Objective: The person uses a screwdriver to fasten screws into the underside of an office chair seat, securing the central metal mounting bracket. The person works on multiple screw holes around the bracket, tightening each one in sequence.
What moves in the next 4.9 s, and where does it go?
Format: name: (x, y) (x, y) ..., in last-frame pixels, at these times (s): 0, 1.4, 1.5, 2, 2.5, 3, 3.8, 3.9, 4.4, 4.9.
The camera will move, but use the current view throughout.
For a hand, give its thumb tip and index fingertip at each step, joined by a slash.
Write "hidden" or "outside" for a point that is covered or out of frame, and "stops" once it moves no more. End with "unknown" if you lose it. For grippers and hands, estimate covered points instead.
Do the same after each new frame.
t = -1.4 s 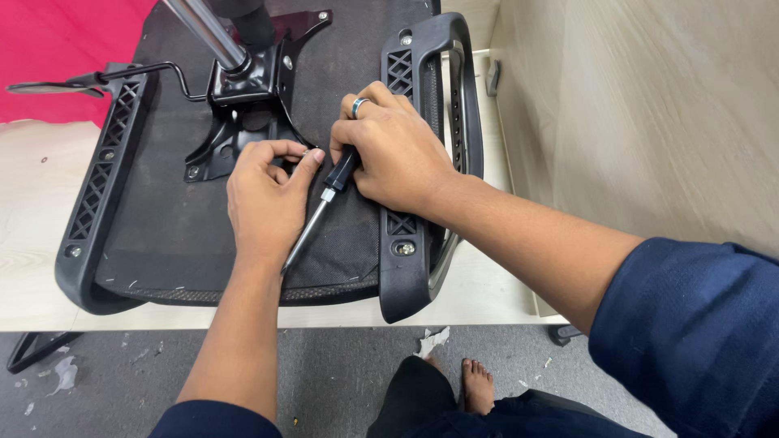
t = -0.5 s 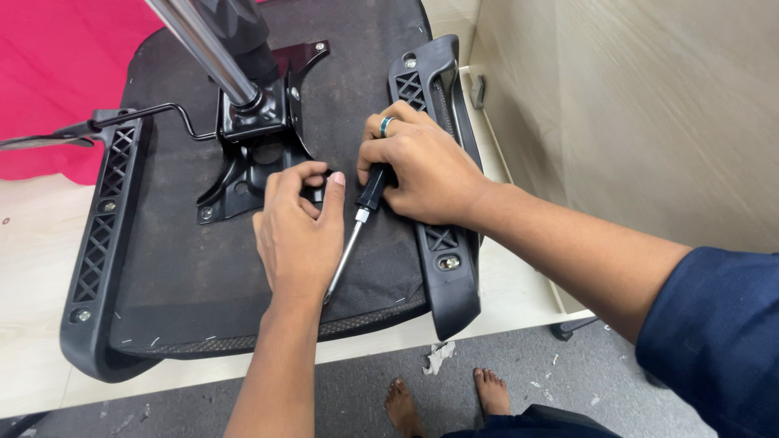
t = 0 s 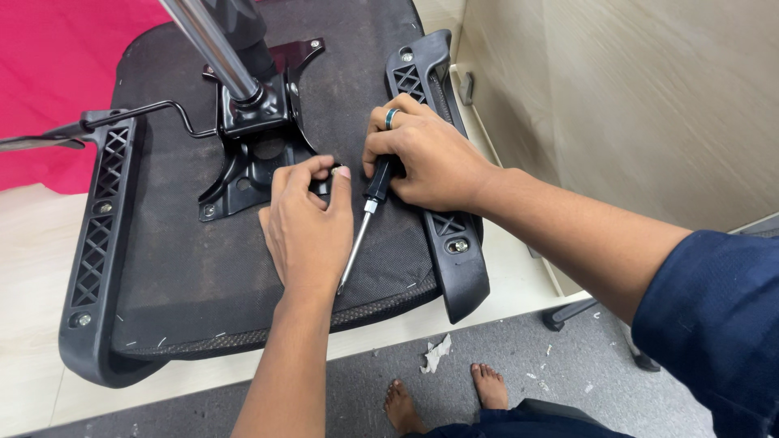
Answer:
black-handled screwdriver: (371, 204) (384, 205) stops
left hand: (343, 176)/(332, 170) (346, 174)/(333, 183) (354, 176)/(333, 177) (352, 170)/(332, 186) (342, 173)/(342, 166) (345, 175)/(343, 162) (347, 173)/(336, 180) (349, 175)/(331, 188) (347, 172)/(344, 174) (349, 178)/(349, 171)
right hand: (396, 176)/(380, 175) (392, 190)/(385, 188) (390, 188)/(384, 187) (393, 191)/(385, 188) (393, 191)/(386, 187) (395, 191)/(388, 187) (393, 192)/(386, 188) (394, 193)/(386, 189) stops

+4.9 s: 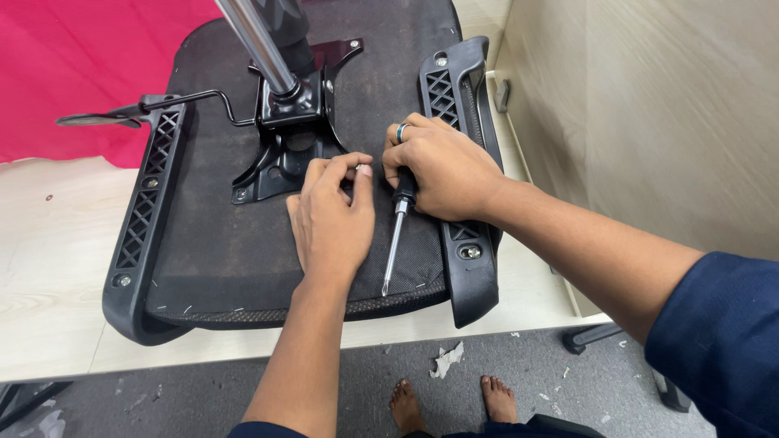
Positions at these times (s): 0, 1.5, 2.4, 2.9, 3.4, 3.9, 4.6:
black-handled screwdriver: (402, 204) (402, 206) (401, 205) (403, 197) (404, 196) (409, 191) (388, 249)
silver screw: (360, 168) (357, 170) (356, 169) (357, 168) (327, 168) (301, 221) (293, 270)
left hand: (367, 174)/(368, 167) (369, 174)/(352, 162) (367, 174)/(357, 176) (364, 170)/(357, 173) (349, 154)/(327, 178) (314, 210)/(320, 186) (271, 256)/(310, 264)
right hand: (414, 190)/(402, 187) (417, 195)/(403, 189) (411, 193)/(400, 187) (408, 190)/(401, 183) (407, 194)/(399, 184) (408, 190)/(401, 183) (389, 245)/(382, 238)

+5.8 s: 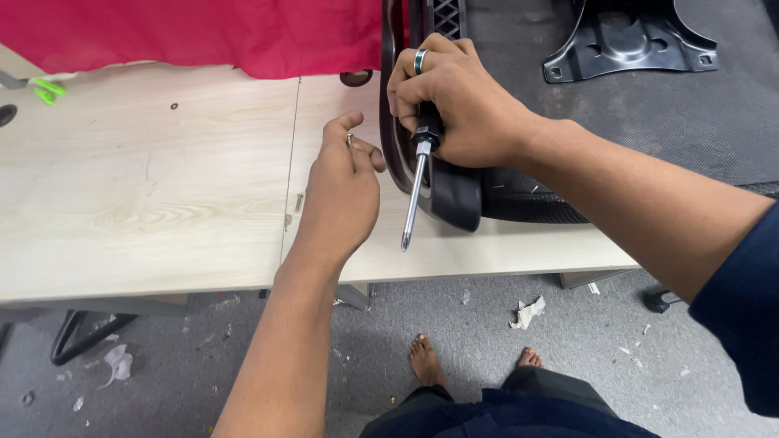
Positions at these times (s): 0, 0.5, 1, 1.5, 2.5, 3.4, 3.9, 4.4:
black-handled screwdriver: (424, 146) (423, 139) (416, 138) (373, 162) (350, 170) (357, 183) (353, 189) (358, 197)
silver screw: (351, 140) (366, 119) (345, 146) (328, 167) (306, 182) (305, 200) (307, 205) (310, 197)
left hand: (356, 138)/(362, 119) (373, 118)/(393, 137) (374, 142)/(382, 147) (341, 155)/(346, 161) (308, 187)/(305, 191) (308, 206)/(302, 210) (316, 209)/(304, 216) (314, 201)/(305, 204)
right hand: (426, 136)/(430, 133) (424, 141)/(418, 130) (411, 134)/(414, 125) (397, 145)/(380, 153) (347, 198)/(357, 205) (357, 208)/(367, 210) (354, 214)/(364, 217) (357, 221)/(367, 220)

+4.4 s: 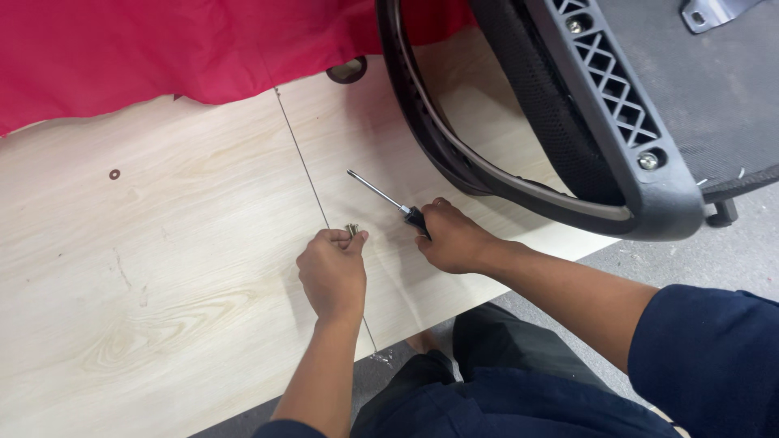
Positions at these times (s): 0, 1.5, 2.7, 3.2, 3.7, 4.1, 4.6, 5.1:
black-handled screwdriver: (408, 212) (665, 272) outside outside outside outside outside outside
left hand: (365, 234)/(350, 241) (546, 264)/(529, 236) outside outside outside outside outside outside
right hand: (419, 241)/(427, 235) (723, 276)/(715, 217) outside outside outside outside outside outside

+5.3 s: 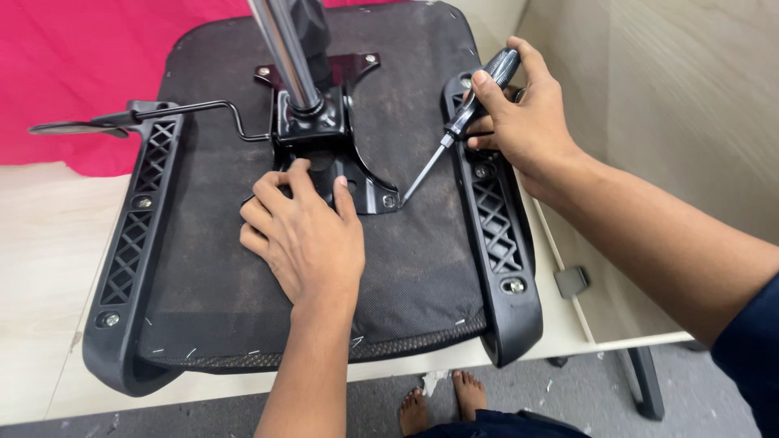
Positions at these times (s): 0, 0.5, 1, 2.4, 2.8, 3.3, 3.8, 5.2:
black-handled screwdriver: (453, 134) (447, 106) (453, 50) outside outside outside outside outside
silver screw: (370, 58) (370, 58) (370, 58) (370, 58) (374, 64) (373, 63) (375, 67) (372, 74)
left hand: (343, 187)/(300, 169) (337, 162)/(317, 172) (350, 133)/(283, 94) (347, 137)/(278, 104) (349, 140)/(282, 107) stops
right hand: (480, 79)/(512, 42) (473, 48)/(517, 4) outside outside outside outside outside outside

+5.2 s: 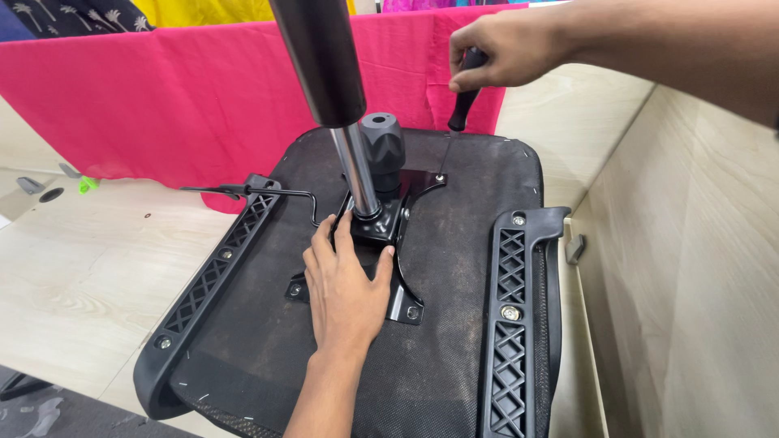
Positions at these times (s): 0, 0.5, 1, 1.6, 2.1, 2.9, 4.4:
black-handled screwdriver: (458, 122) (440, 119) (445, 120) (444, 126) (436, 125) (446, 122) (412, 129)
left hand: (389, 252)/(344, 210) (389, 249)/(340, 211) (390, 249)/(346, 212) (380, 248)/(341, 211) (373, 246)/(337, 209) (367, 247)/(337, 209) (366, 254)/(339, 212)
right hand: (455, 89)/(466, 75) (416, 73)/(434, 46) (430, 66)/(437, 51) (428, 68)/(444, 66) (431, 71)/(436, 55) (445, 67)/(446, 47) (387, 130)/(430, 117)

